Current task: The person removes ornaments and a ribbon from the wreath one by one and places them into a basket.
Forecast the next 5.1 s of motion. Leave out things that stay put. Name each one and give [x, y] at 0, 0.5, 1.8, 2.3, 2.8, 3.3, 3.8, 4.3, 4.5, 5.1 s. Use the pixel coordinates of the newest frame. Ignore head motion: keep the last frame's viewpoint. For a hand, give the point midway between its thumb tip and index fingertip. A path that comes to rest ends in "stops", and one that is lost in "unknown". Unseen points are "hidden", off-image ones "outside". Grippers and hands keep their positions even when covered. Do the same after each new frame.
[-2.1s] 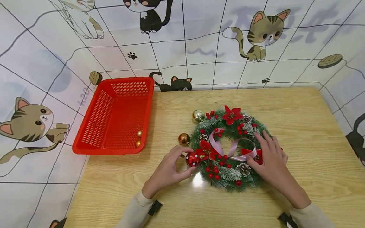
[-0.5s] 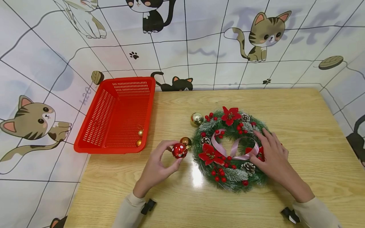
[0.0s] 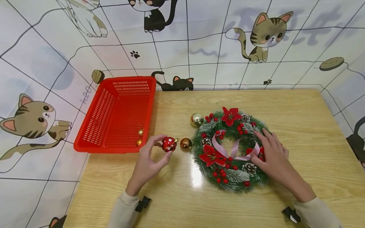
red polka-dot ball ornament: [169, 144] [154, 138] [133, 135] [130, 135] [127, 134] [128, 134] [131, 135] [132, 136] [132, 136] [137, 139]
left hand: [172, 146] [157, 139] [136, 135] [133, 134] [131, 134] [130, 135] [132, 136] [133, 135] [134, 135] [146, 140]

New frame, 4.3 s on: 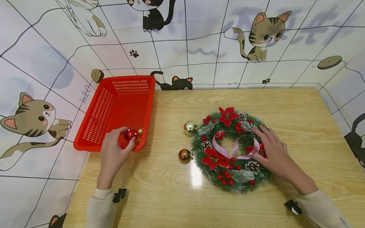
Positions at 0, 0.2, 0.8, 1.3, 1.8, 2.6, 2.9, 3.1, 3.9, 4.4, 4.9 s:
bronze ball ornament: [184, 156] [184, 156] [184, 156] [184, 156] [184, 156] [193, 166] [192, 166] [192, 165] [191, 162] [193, 159] [193, 159]
left hand: [133, 134] [133, 135] [146, 139] [173, 149] [185, 155] [193, 165] [194, 165] [194, 166] [192, 164] [193, 163] [193, 161]

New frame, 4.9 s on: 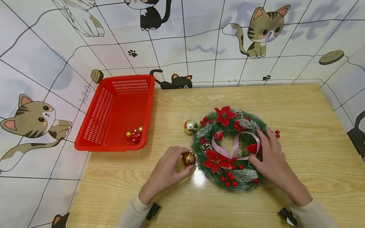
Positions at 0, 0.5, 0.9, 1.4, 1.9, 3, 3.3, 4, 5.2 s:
bronze ball ornament: [188, 159] [187, 158] [184, 157] [182, 156] [180, 155] [170, 150] [166, 148] [163, 144] [157, 140]
left hand: [193, 160] [191, 159] [189, 157] [187, 157] [185, 155] [175, 150] [171, 148] [167, 145] [161, 140]

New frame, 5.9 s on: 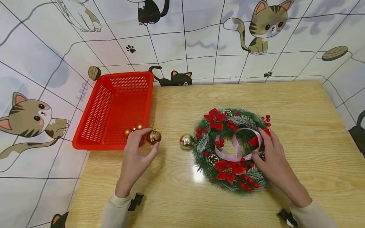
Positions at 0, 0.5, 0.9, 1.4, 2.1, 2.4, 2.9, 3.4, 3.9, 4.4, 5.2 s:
bronze ball ornament: [153, 137] [149, 136] [145, 135] [140, 135] [138, 135] [134, 134] [129, 134] [125, 134] stops
left hand: [158, 137] [153, 136] [149, 136] [144, 135] [142, 136] [137, 136] [133, 135] [129, 135] stops

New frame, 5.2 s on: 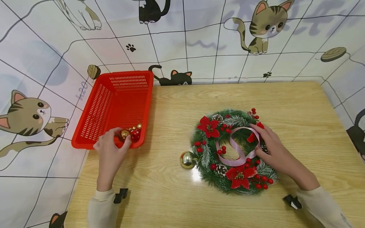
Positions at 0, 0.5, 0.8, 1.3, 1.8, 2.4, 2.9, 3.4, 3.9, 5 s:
bronze ball ornament: [124, 135] [134, 134] stops
large pale gold ball ornament: [188, 160] [188, 160] [188, 160] [188, 160] [188, 160] [188, 160] [188, 160] [191, 167] [190, 166] [186, 160]
left hand: [128, 135] [128, 135] [128, 134] [135, 134] [152, 139] [171, 147] [182, 156] [191, 164] [193, 164] [188, 160]

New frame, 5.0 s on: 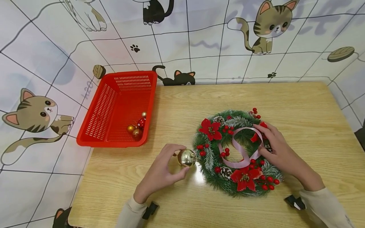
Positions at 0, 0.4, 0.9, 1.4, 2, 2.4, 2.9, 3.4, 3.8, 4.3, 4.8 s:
large pale gold ball ornament: [186, 158] [170, 144] [141, 128] [128, 125] [126, 123] [127, 124] [124, 127] [125, 128] [127, 126] [132, 106] [132, 106]
left hand: [190, 160] [173, 145] [143, 128] [130, 125] [127, 125] [129, 126] [125, 128] [125, 130] [128, 128] [149, 126] [158, 125]
right hand: [259, 138] [258, 137] [267, 135] [267, 140] [267, 140] [267, 140] [266, 140] [265, 139] [264, 139] stops

